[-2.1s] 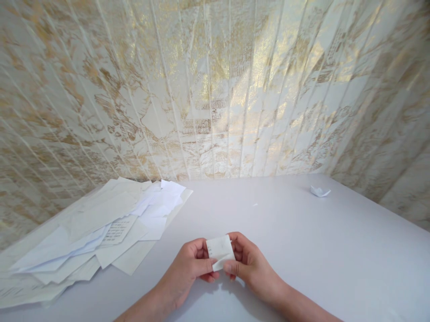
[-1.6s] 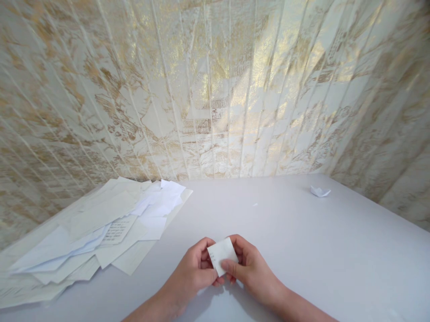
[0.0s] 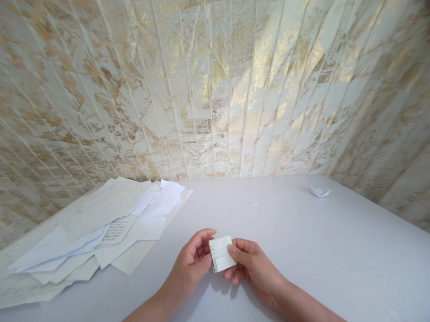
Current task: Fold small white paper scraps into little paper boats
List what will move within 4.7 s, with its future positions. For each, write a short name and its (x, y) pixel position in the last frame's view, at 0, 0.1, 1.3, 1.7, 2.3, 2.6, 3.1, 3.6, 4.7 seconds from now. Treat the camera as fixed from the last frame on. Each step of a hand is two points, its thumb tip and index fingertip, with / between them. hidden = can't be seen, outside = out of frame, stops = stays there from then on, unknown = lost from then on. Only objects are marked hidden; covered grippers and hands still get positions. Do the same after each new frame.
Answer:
left hand: (215, 253)/(219, 237) (211, 257)/(222, 239) (212, 257)/(214, 229) (212, 255)/(221, 233) (216, 249)/(212, 225) (215, 251)/(215, 228) (218, 251)/(218, 230) (220, 249)/(226, 240) (216, 248)/(218, 254)
right hand: (226, 244)/(223, 256) (223, 247)/(222, 260) (223, 261)/(225, 272) (227, 256)/(224, 258) (236, 258)/(222, 249) (236, 257)/(224, 246) (235, 257)/(224, 248) (230, 244)/(225, 250) (229, 260)/(229, 262)

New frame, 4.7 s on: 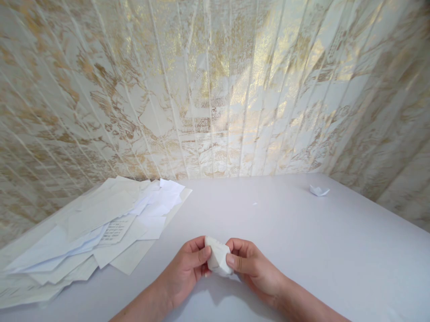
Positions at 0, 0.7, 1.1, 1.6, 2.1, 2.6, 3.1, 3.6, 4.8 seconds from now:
small folded white paper with writing: (218, 257) (220, 262) (219, 256) (221, 257) (224, 265) (221, 259) (219, 253) (217, 259) (211, 249)
left hand: (215, 248)/(217, 254) (212, 241)/(214, 253) (214, 242)/(213, 253) (219, 249)/(214, 258) (224, 259)/(223, 262) (211, 246)/(218, 255) (222, 264)/(217, 248) (218, 261)/(213, 237) (215, 245)/(215, 242)
right hand: (229, 260)/(228, 262) (229, 258)/(225, 241) (231, 256)/(226, 241) (226, 262)/(227, 254) (230, 256)/(230, 257) (233, 251)/(232, 255) (232, 252)/(232, 253) (225, 272)/(222, 263) (219, 263)/(223, 249)

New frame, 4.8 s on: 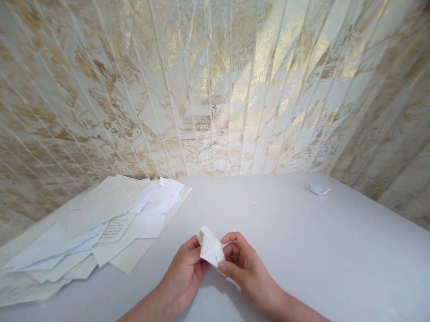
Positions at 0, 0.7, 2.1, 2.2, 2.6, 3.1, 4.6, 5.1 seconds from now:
small folded white paper with writing: (211, 248) (219, 256) (216, 249) (215, 249) (218, 250) (221, 253) stops
left hand: (215, 244)/(215, 240) (217, 248)/(218, 243) (215, 245)/(214, 247) (213, 246)/(214, 247) (207, 249)/(209, 234) (215, 259)/(218, 251) (220, 258)/(218, 245) (218, 264)/(221, 243)
right hand: (219, 262)/(223, 248) (224, 250)/(223, 252) (232, 253)/(225, 255) (230, 252)/(225, 253) (229, 248)/(228, 253) (224, 247)/(230, 252) (225, 260)/(223, 249) (223, 257)/(225, 248)

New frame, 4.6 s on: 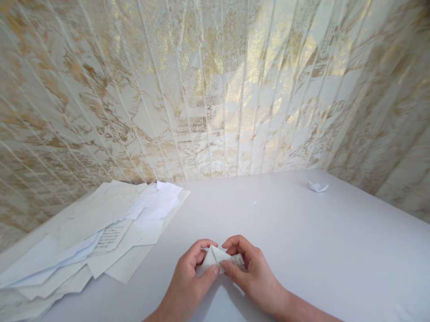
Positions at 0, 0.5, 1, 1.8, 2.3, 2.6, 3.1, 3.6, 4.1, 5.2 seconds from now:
small folded white paper with writing: (218, 259) (221, 260) (223, 261) (231, 256) (227, 258) (224, 253) (211, 243) (213, 244) (211, 238) (213, 235)
left hand: (220, 263)/(218, 248) (219, 269)/(221, 246) (216, 268)/(217, 249) (218, 271)/(231, 263) (211, 269)/(225, 265) (209, 264)/(218, 268) (208, 258)/(213, 240) (200, 249)/(211, 236) (195, 244)/(209, 231) (202, 241)/(206, 218)
right hand: (226, 263)/(223, 252) (224, 260)/(225, 252) (219, 269)/(225, 259) (220, 268)/(223, 258) (225, 269)/(216, 255) (230, 263)/(227, 238) (227, 258)/(221, 248) (221, 248)/(218, 239) (222, 243)/(217, 235) (222, 238)/(222, 246)

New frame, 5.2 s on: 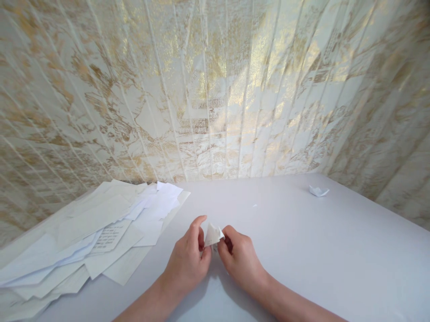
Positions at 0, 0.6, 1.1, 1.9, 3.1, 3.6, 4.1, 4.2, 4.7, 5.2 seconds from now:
small folded white paper with writing: (213, 237) (214, 239) (216, 239) (217, 243) (209, 240) (212, 241) (212, 241) (212, 241) (217, 248) (214, 249)
left hand: (202, 244)/(206, 220) (211, 245)/(211, 224) (216, 242)/(213, 225) (210, 247)/(211, 228) (210, 244)/(210, 231) (218, 246)/(216, 230) (219, 246)/(217, 229) (220, 246)/(218, 230) (215, 253)/(210, 222) (213, 246)/(212, 245)
right hand: (223, 240)/(222, 249) (219, 237)/(221, 248) (218, 235)/(221, 248) (225, 238)/(230, 242) (218, 239)/(222, 244) (214, 243)/(220, 246) (217, 246)/(224, 248) (217, 244)/(225, 248) (230, 243)/(224, 235) (224, 247)/(221, 235)

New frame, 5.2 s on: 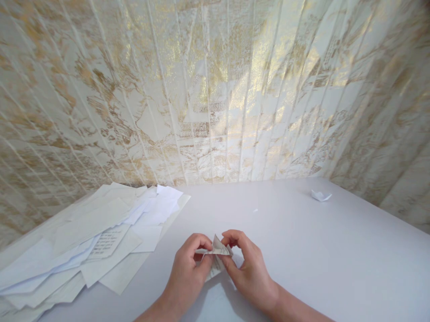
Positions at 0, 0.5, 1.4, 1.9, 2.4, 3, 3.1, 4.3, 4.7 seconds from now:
small folded white paper with writing: (215, 257) (215, 253) (222, 262) (215, 264) (213, 263) (211, 265) stops
left hand: (213, 253)/(213, 252) (211, 243)/(210, 246) (218, 245)/(220, 246) (214, 245)/(215, 245) (211, 246)/(213, 246) (212, 247)/(211, 249) (213, 246)/(210, 249) (206, 246)/(210, 247) (213, 255)/(206, 248)
right hand: (225, 254)/(222, 242) (223, 250)/(226, 240) (218, 249)/(223, 245) (226, 246)/(222, 254) (226, 259)/(215, 250) (230, 254)/(223, 262) (229, 253)/(222, 263) (222, 252)/(225, 258) (220, 253)/(224, 258)

